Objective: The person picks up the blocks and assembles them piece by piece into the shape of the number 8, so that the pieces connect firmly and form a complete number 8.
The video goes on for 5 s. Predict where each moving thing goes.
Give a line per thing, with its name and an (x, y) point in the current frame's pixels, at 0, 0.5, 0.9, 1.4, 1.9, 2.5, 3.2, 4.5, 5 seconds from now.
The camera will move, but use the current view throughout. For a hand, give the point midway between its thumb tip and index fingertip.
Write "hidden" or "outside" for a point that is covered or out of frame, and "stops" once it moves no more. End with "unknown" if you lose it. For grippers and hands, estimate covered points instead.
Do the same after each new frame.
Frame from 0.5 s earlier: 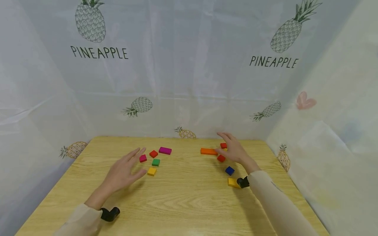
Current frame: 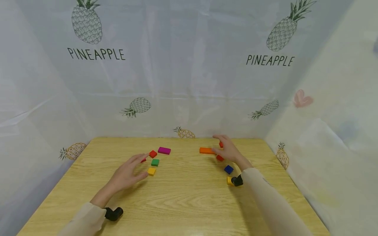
long orange block: (208, 151) (208, 151) (208, 151) (207, 151) (207, 151) (207, 151) (206, 151) (191, 165) (186, 175)
left hand: (147, 166) (149, 171) (150, 172) (151, 174) stops
right hand: (214, 144) (211, 149) (209, 151) (209, 151) (209, 153) (209, 153) (209, 152) (193, 168) (187, 177)

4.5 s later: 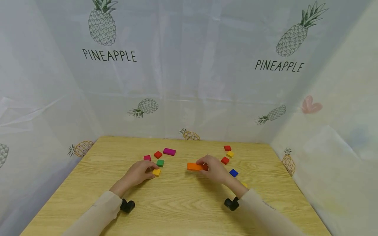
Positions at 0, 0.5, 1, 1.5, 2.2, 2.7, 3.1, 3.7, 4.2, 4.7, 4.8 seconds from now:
long orange block: (197, 167) (192, 176) (190, 179) stops
small yellow square block: (157, 172) (156, 173) (156, 173) (157, 172) (156, 172) (157, 172) (157, 172) (160, 171) (168, 170) (173, 170) (174, 170)
left hand: (156, 175) (156, 175) (156, 175) (156, 175) (156, 175) (156, 175) (156, 175) (160, 174) (168, 173) (173, 173) (174, 173)
right hand: (198, 170) (193, 179) (191, 182) stops

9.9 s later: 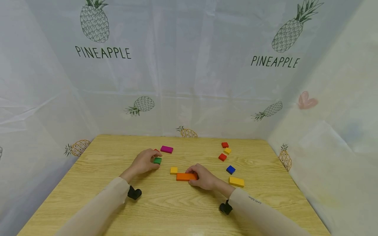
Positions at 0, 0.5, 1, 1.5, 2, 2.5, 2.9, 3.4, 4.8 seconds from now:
small green square block: (158, 161) (158, 161) (158, 161) (159, 163) (161, 169) (165, 176) (169, 179) (171, 181) (172, 182)
left hand: (160, 163) (159, 164) (158, 164) (160, 167) (162, 172) (166, 179) (170, 183) (172, 185) (173, 185)

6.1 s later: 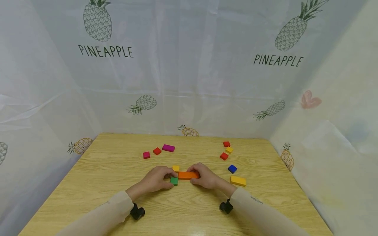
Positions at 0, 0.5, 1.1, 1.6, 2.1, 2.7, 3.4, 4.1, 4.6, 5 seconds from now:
small blue square block: (233, 168) (233, 168) (233, 168) (233, 168) (233, 168) (233, 168) (233, 168) (227, 166) (216, 167) (208, 168)
right hand: (189, 180) (189, 180) (189, 179) (201, 171) (228, 165) (233, 170) (233, 171) (228, 169) (216, 170) (209, 172)

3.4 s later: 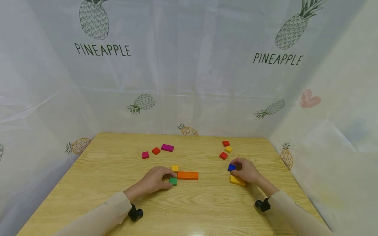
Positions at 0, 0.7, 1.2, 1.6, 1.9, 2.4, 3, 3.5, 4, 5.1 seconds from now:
small blue square block: (232, 168) (227, 166) (215, 167) (208, 168) (205, 168) (202, 169) stops
right hand: (233, 171) (227, 169) (216, 170) (208, 171) (205, 172) (202, 172) stops

